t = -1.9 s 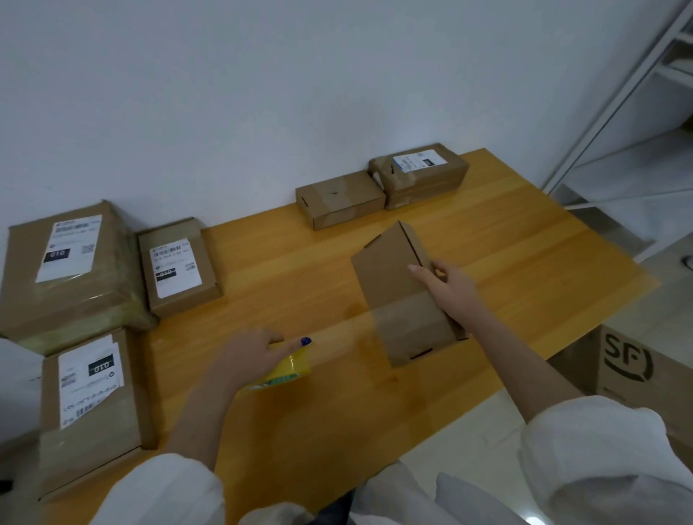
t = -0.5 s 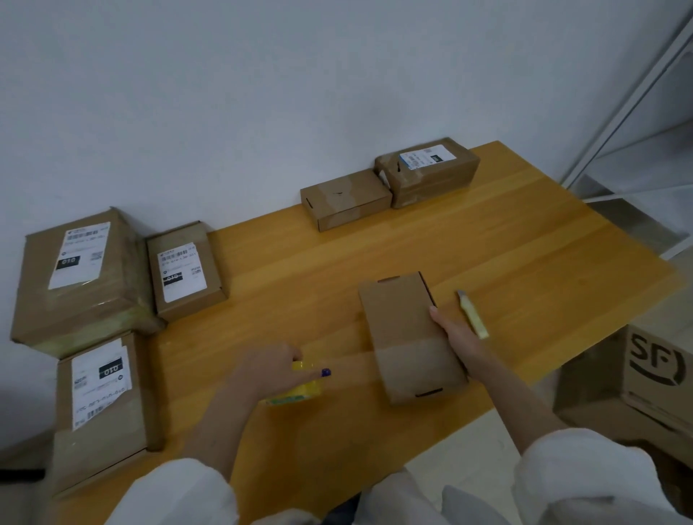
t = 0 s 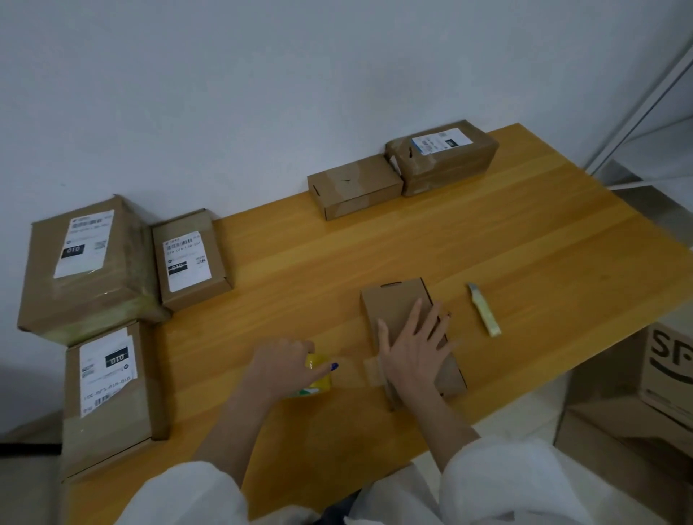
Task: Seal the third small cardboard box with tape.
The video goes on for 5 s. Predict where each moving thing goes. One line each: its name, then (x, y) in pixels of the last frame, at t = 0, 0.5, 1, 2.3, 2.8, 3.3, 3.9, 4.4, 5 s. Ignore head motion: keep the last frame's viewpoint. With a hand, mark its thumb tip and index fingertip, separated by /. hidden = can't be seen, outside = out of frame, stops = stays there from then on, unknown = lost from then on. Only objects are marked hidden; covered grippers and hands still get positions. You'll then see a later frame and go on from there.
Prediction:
small flat cardboard box with shipping label: (412, 341) (406, 342) (401, 331) (423, 321) (427, 318) (418, 312) (416, 300) stops
yellowish roll of clear packing tape: (303, 376) (306, 377) (303, 375) (356, 357) (385, 351) (375, 367) (341, 388) (285, 421) (242, 430)
left hand: (331, 354)/(310, 342) (331, 358)/(313, 346) (325, 351)/(309, 344) (381, 334)/(359, 324) (399, 336)/(383, 325) (392, 368)/(356, 374) (377, 356)/(342, 372) (328, 376)/(290, 398) (278, 388)/(242, 411)
right hand: (382, 320)/(421, 300) (429, 305)/(432, 297) (369, 309)/(429, 289) (425, 287)/(431, 277) (446, 286)/(447, 303) (405, 291)/(434, 284) (405, 279)/(430, 271) (402, 279)/(428, 268) (408, 277)/(435, 270)

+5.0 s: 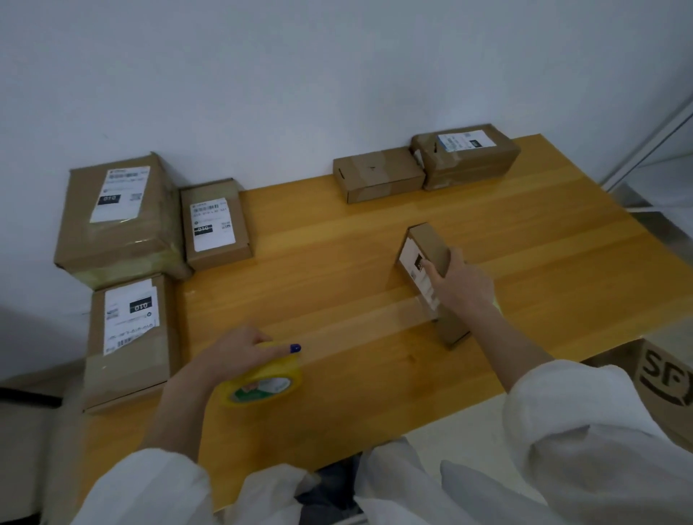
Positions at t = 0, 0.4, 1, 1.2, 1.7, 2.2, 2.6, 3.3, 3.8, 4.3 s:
small flat cardboard box with shipping label: (433, 284) (432, 260) (438, 242) (441, 237) (446, 233) (445, 303) (417, 329) (423, 329) (425, 330) (427, 319)
yellowish roll of clear packing tape: (261, 379) (257, 346) (269, 331) (273, 327) (284, 327) (282, 352) (287, 361) (289, 362) (286, 361) (299, 358)
left hand: (298, 344)/(261, 363) (277, 311)/(254, 337) (289, 299)/(261, 318) (292, 296)/(263, 315) (304, 295)/(282, 322) (310, 322)/(281, 339) (314, 330)/(293, 348) (314, 331)/(299, 346) (311, 328)/(297, 343) (319, 324)/(307, 341)
right hand: (426, 259)/(451, 256) (431, 217)/(449, 224) (454, 187)/(447, 207) (460, 181)/(448, 201) (465, 178)/(447, 200) (457, 267)/(455, 277) (429, 295)/(450, 289) (437, 291)/(443, 278) (375, 315)/(435, 280) (400, 294)/(432, 283)

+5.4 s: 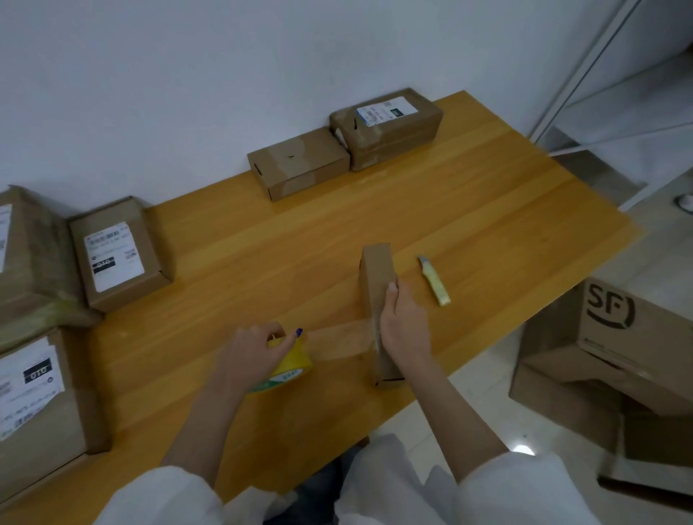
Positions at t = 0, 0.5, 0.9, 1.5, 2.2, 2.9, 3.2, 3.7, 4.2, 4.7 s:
small flat cardboard box with shipping label: (382, 314) (375, 314) (360, 317) (348, 309) (362, 290) (346, 270) (348, 271) (345, 267) (358, 286) (349, 318)
yellowish roll of clear packing tape: (278, 366) (275, 366) (274, 380) (267, 374) (234, 369) (222, 354) (219, 354) (224, 348) (234, 355) (250, 362)
left hand: (292, 325)/(282, 337) (289, 326)/(281, 341) (291, 344)/(280, 366) (289, 344)/(274, 359) (255, 325)/(239, 335) (233, 315)/(220, 342) (232, 316)/(215, 344) (232, 314)/(215, 343) (249, 322)/(234, 345) (265, 321)/(253, 333)
right hand: (391, 281)/(394, 273) (368, 279)/(402, 267) (347, 286)/(378, 263) (347, 271)/(365, 254) (363, 254)/(374, 242) (352, 219)/(356, 217) (355, 223)/(353, 217) (354, 217)/(351, 213) (369, 245)/(361, 251) (358, 280)/(380, 264)

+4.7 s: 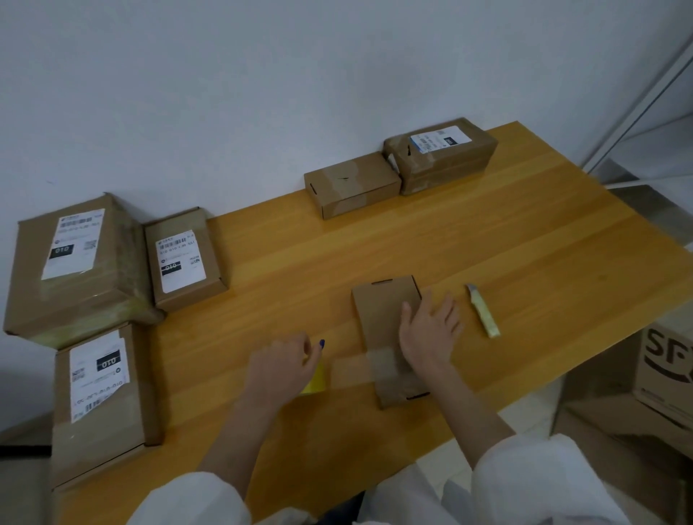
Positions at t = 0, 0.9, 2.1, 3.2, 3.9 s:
small flat cardboard box with shipping label: (395, 341) (398, 342) (402, 333) (426, 322) (429, 322)
yellowish roll of clear packing tape: (300, 375) (295, 382) (320, 370) (377, 359) (383, 360)
left hand: (317, 336)/(304, 346) (302, 342)/(294, 349) (335, 340)/(317, 354) (388, 328)/(371, 345) (396, 332)/(384, 341)
right hand: (407, 303)/(429, 289) (416, 297)/(415, 291) (371, 304)/(414, 283) (426, 287)/(424, 281) (407, 295)/(435, 260)

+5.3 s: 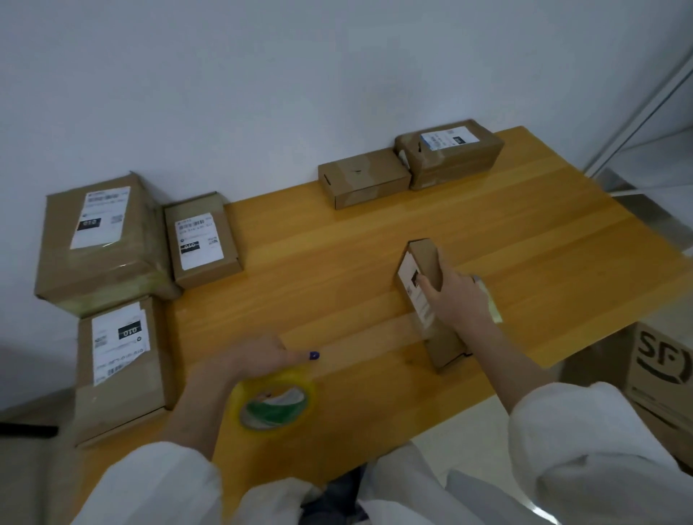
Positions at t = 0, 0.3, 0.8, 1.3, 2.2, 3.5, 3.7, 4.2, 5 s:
small flat cardboard box with shipping label: (431, 304) (430, 305) (435, 304) (435, 303) (432, 270) (425, 313) (413, 337) (403, 336) (400, 337)
yellowish roll of clear packing tape: (273, 397) (282, 388) (273, 381) (251, 378) (265, 352) (272, 361) (276, 367) stops
left hand: (314, 345)/(282, 370) (307, 335)/(273, 360) (289, 323)/(273, 348) (291, 331)/(244, 351) (286, 311)/(259, 339) (299, 324)/(269, 347) (305, 334)/(274, 353) (293, 326)/(278, 347) (287, 322)/(280, 336)
right hand: (421, 274)/(444, 244) (419, 275)/(440, 245) (423, 274)/(447, 243) (425, 271)/(448, 244) (449, 223)/(453, 208) (443, 274)/(430, 285) (428, 297)/(413, 309) (371, 308)/(398, 302) (362, 302)/(412, 282)

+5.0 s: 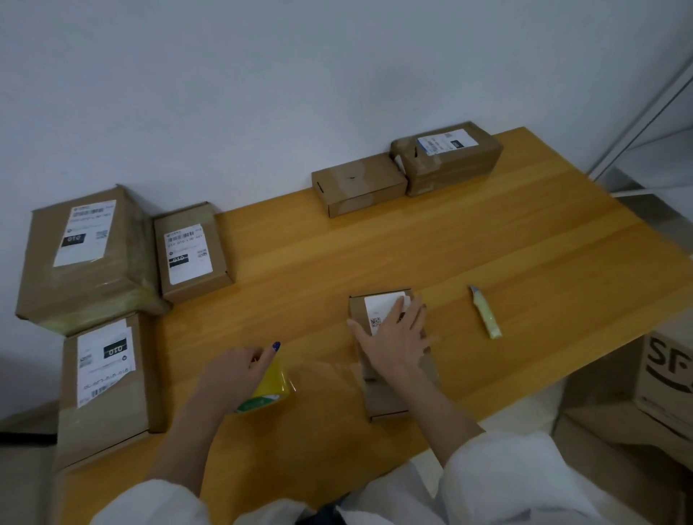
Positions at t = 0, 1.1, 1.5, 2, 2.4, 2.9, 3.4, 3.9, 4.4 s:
small flat cardboard box with shipping label: (393, 354) (395, 346) (410, 340) (430, 335) (431, 335) (421, 326) (405, 304) stops
yellowish roll of clear packing tape: (260, 388) (268, 384) (296, 373) (340, 365) (345, 364) (347, 372) (354, 375) (340, 390) (325, 411)
left hand: (274, 340)/(269, 353) (278, 346)/(271, 364) (312, 342)/(292, 362) (356, 332)/(338, 354) (360, 330)/(345, 347) (366, 341)/(355, 346) (373, 348)/(369, 337) (363, 357)/(359, 347) (359, 365)/(333, 391)
right hand: (353, 317)/(407, 295) (361, 321)/(385, 283) (384, 312)/(402, 276) (428, 311)/(434, 283) (430, 302)/(453, 290) (409, 300)/(441, 273) (386, 284)/(410, 248) (386, 288)/(402, 249) (384, 291)/(397, 251)

